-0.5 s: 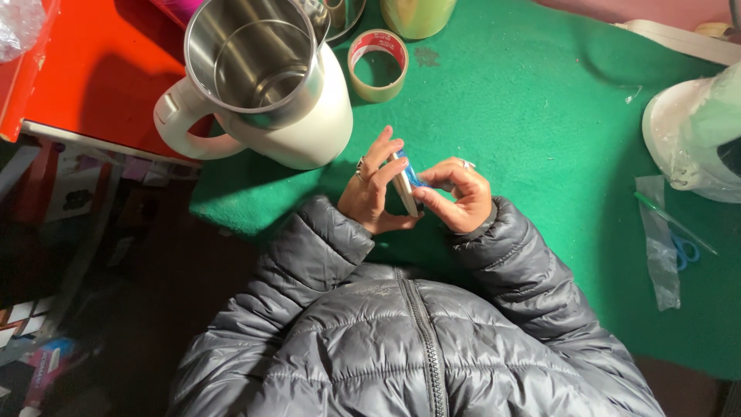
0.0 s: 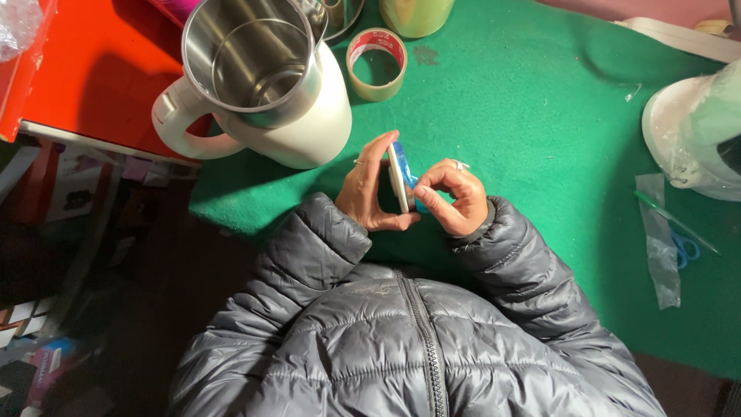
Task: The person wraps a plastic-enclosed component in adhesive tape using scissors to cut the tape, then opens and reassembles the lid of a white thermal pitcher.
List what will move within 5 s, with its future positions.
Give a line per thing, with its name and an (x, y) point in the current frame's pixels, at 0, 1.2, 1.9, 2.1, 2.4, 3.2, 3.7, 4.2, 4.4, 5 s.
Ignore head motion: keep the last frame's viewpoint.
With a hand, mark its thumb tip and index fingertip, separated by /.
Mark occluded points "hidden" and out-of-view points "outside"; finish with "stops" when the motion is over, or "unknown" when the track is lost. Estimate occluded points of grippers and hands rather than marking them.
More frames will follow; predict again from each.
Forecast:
left hand: (416, 223)/(389, 135) (417, 211)/(394, 150) (419, 215)/(401, 157) (424, 222)/(396, 142) (417, 216)/(389, 135) (419, 212)/(395, 146) (413, 212)/(384, 138) (417, 214)/(387, 141) (419, 212)/(390, 144) (419, 214)/(393, 148)
right hand: (420, 193)/(422, 190) (422, 188)/(425, 188) (421, 193)/(424, 180) (425, 190)/(426, 187) (420, 193)/(421, 190) (419, 196)/(421, 187) (418, 193)/(421, 191) (421, 190)/(423, 171) (418, 198)/(419, 184) (429, 179)/(428, 180)

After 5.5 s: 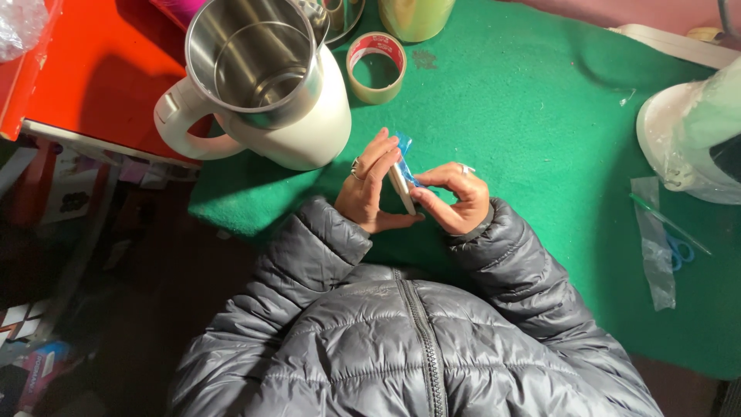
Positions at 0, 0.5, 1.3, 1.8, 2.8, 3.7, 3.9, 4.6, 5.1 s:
round white and steel pitcher lid: (402, 185) (397, 186) (394, 186) (394, 185) (379, 175) (391, 181) stops
left hand: (419, 216)/(396, 152) (415, 220)/(389, 148) (414, 216)/(386, 149) (414, 217)/(385, 149) (387, 196)/(366, 135) (405, 215)/(383, 135) (405, 215)/(384, 134) (400, 216)/(387, 137) (394, 215)/(389, 138)
right hand: (418, 193)/(420, 180) (417, 192)/(419, 190) (428, 177)/(424, 177) (433, 171)/(429, 172) (411, 221)/(416, 175) (432, 177)/(430, 174) (437, 170)/(433, 169) (443, 165)/(440, 165) (444, 164)/(441, 165)

